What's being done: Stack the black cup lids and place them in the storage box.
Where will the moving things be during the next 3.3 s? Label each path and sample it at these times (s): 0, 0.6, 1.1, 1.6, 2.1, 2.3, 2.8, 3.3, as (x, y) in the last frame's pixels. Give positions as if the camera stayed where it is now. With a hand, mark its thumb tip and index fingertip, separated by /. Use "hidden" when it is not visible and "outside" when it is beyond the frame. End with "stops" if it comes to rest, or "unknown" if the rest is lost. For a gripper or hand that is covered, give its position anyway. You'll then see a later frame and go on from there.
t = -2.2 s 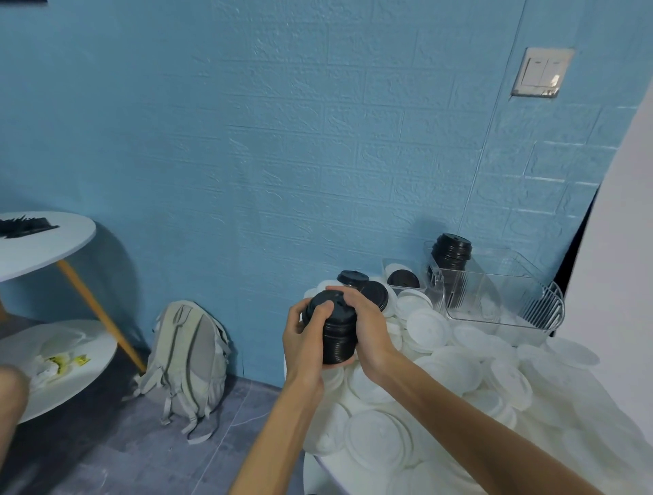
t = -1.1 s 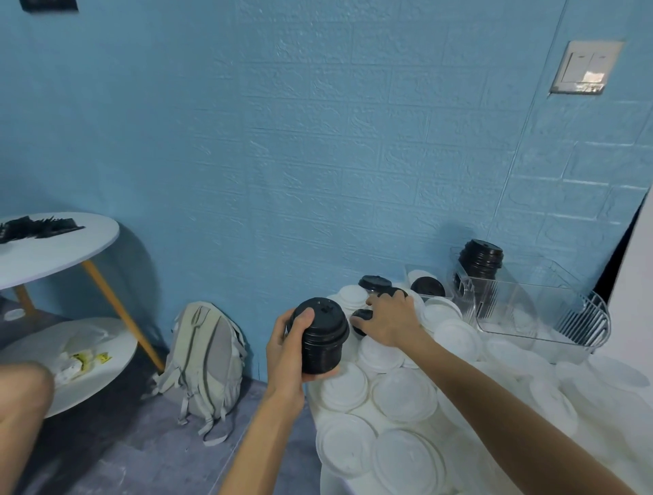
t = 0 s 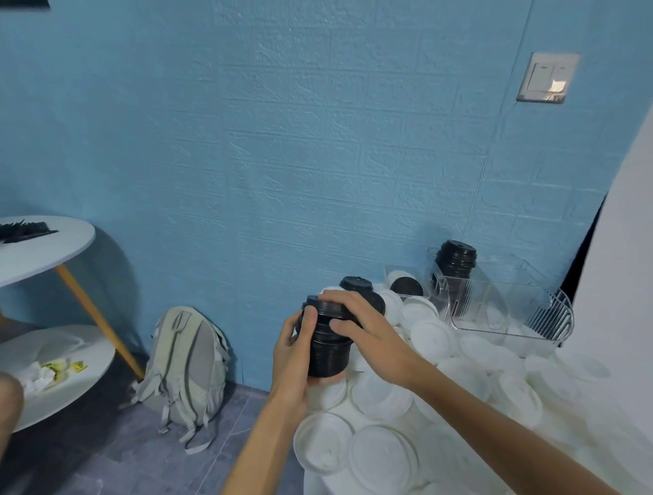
stack of black cup lids: (328, 345) (341, 333) (357, 332) (404, 317) (452, 253) (475, 224) (531, 184) (529, 220)
black cup lid: (326, 307) (338, 300) (356, 299) (408, 288) hidden hidden hidden hidden
left hand: (314, 306)/(320, 311) (327, 303)/(331, 299) (354, 299)/(355, 299) (401, 292)/(402, 288) (448, 232)/(450, 231) (474, 204)/(468, 207) (532, 170)/(521, 176) (535, 204)/(518, 210)
right hand: (333, 321)/(317, 301) (345, 300)/(331, 295) (363, 305)/(350, 293) (414, 292)/(404, 279) (457, 236)/(448, 244) (482, 210)/(468, 220) (539, 176)/(530, 184) (538, 214)/(527, 223)

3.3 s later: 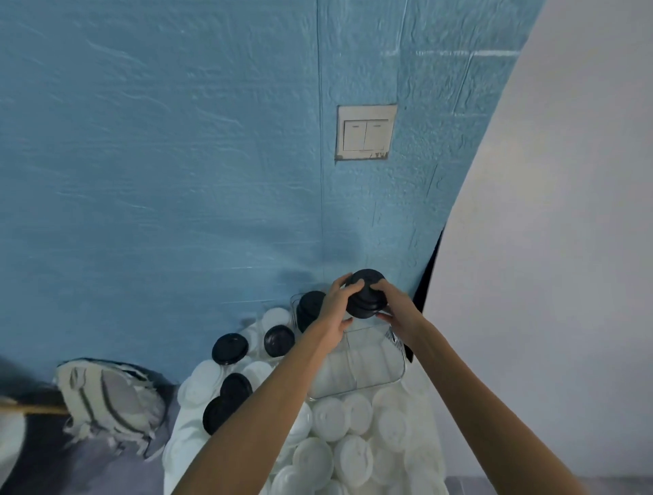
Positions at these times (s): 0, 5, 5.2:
stack of black cup lids: (365, 293) (366, 321) (366, 321)
right hand: (371, 288)/(366, 287) (366, 266)/(366, 273) (349, 284)/(345, 283)

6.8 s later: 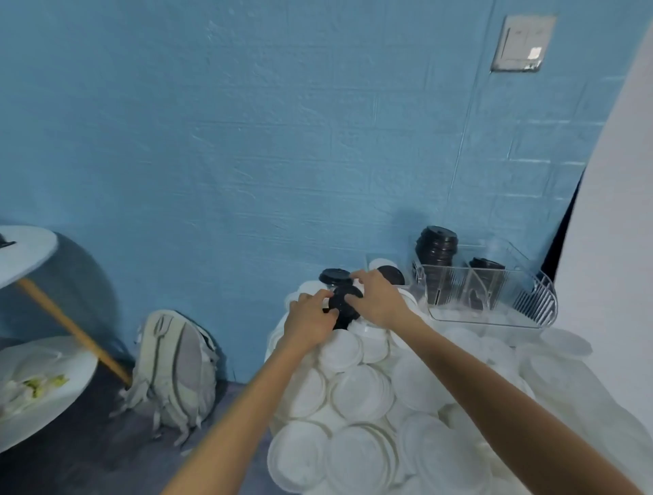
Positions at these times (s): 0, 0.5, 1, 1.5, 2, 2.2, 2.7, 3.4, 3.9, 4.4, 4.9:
black cup lid: (345, 299) (348, 296) (344, 288) (303, 290) (299, 308) (298, 308) (298, 307) (308, 311) (300, 310) (303, 308) (315, 299)
black cup lid: (341, 320) (341, 320) (341, 320) (341, 320) (324, 313) (326, 314) (335, 297) (343, 302) (341, 303) (340, 284) (321, 282)
black cup lid: (336, 277) (336, 277) (336, 277) (336, 277) (336, 277) (335, 277) (225, 391) stops
left hand: (335, 310)/(333, 295) (343, 310)/(339, 290) (361, 306)/(343, 270) (321, 301)/(302, 273) (316, 320)/(298, 292) (314, 318)/(296, 292) (315, 319)/(299, 292) (324, 324)/(311, 295) (316, 321)/(302, 294) (320, 320)/(305, 291) (334, 307)/(310, 275)
right hand: (347, 298)/(352, 279) (351, 301)/(352, 280) (346, 287)/(353, 273) (333, 282)/(336, 284) (315, 333)/(330, 315) (320, 329)/(326, 303) (317, 299)/(328, 284) (329, 298)/(345, 288) (327, 306)/(341, 288) (327, 274)/(336, 266) (319, 284)/(328, 266)

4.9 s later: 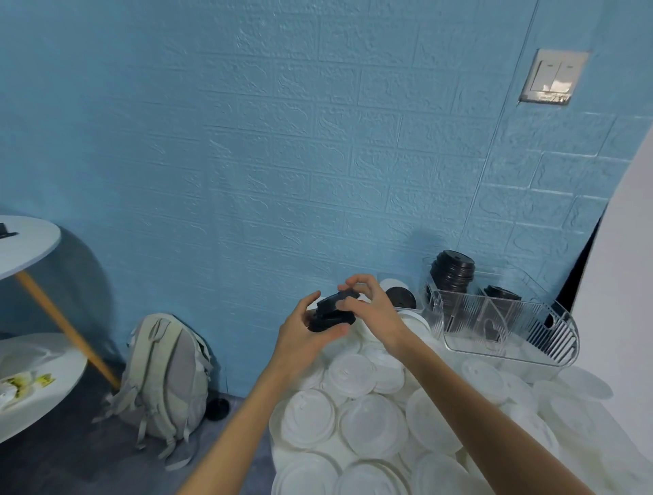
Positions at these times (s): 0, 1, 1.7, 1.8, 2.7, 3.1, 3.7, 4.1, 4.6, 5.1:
black cup lid: (329, 319) (350, 323) (371, 316) (373, 315) (355, 309) (358, 313) (362, 307) (383, 319) (387, 313) (405, 312)
black cup lid: (337, 302) (356, 313) (381, 309) (385, 310) (359, 297) (362, 302) (370, 297) hidden hidden hidden
black cup lid: (401, 298) (401, 298) (401, 298) (401, 298) hidden hidden (379, 285) (385, 304) (388, 304) (407, 302)
left hand: (349, 330)/(324, 293) (379, 339)/(354, 292) (395, 335)/(372, 287) (401, 336)/(377, 288) (375, 323)/(360, 289) (378, 330)/(362, 295) (389, 320)/(353, 272) (415, 337)/(367, 270) (418, 330)/(392, 287) (429, 318)/(411, 279)
right hand: (335, 305)/(344, 286) (344, 313)/(335, 303) (365, 313)/(356, 300) (366, 314)/(355, 303) (386, 293)/(394, 283) (389, 299)/(395, 284) (363, 269)/(364, 269) (365, 293)/(367, 289) (377, 291)/(374, 290) (398, 292)/(397, 283)

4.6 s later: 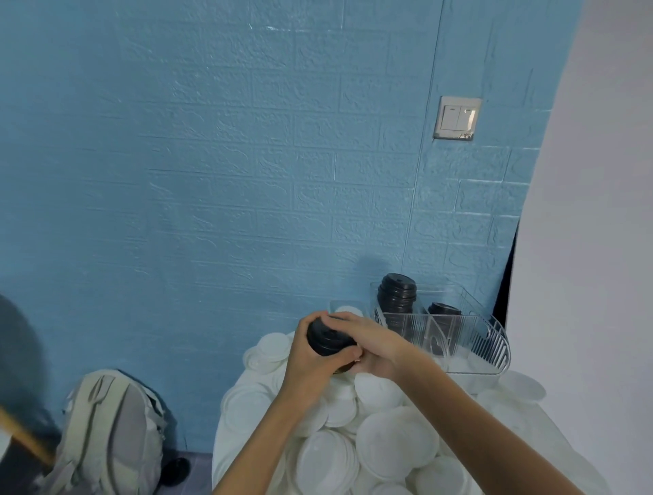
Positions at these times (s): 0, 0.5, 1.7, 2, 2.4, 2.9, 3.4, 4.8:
black cup lid: (330, 344) (345, 341) (396, 336) (408, 296) (447, 238) (459, 263) (447, 292) (449, 302)
black cup lid: (330, 335) (346, 331) (399, 323) (410, 281) (449, 221) (462, 248) (450, 278) (452, 289)
left hand: (359, 357)/(333, 317) (365, 345)/(348, 308) (392, 309)/(388, 298) (407, 275)/(401, 268) (430, 231)/(427, 230) (447, 255)/(440, 257) (436, 290)/(430, 288) (446, 303)/(435, 301)
right hand: (317, 324)/(318, 322) (337, 321)/(341, 312) (398, 320)/(392, 309) (411, 284)/(409, 274) (455, 224)/(463, 228) (471, 254)/(472, 260) (458, 281)/(460, 289) (463, 306)/(460, 307)

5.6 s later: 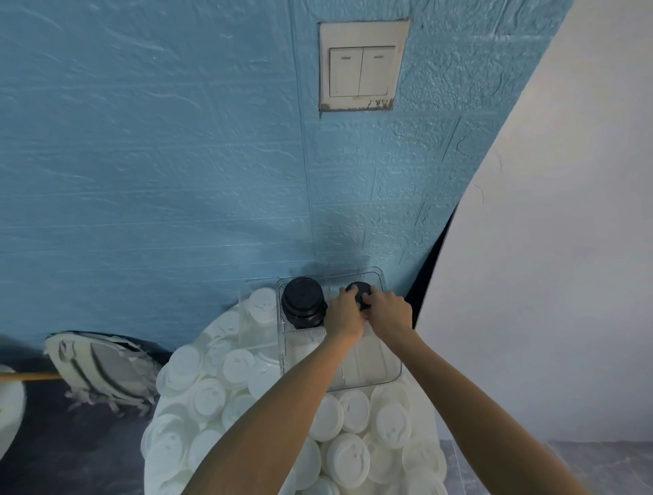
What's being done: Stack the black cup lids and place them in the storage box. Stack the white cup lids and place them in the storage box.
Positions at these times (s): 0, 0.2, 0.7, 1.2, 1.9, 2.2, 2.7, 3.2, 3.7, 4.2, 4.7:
black cup lid: (358, 293) (358, 292) hidden hidden (349, 343) stops
left hand: (353, 303)/(355, 291) (354, 303)/(357, 289) (363, 284)/(369, 273) (253, 295)/(259, 280) (208, 491)/(219, 450) outside outside outside outside outside outside
right hand: (368, 304)/(373, 298) (370, 305)/(370, 301) (369, 286)/(364, 274) (266, 302)/(267, 286) outside/(236, 467) outside outside outside outside outside outside

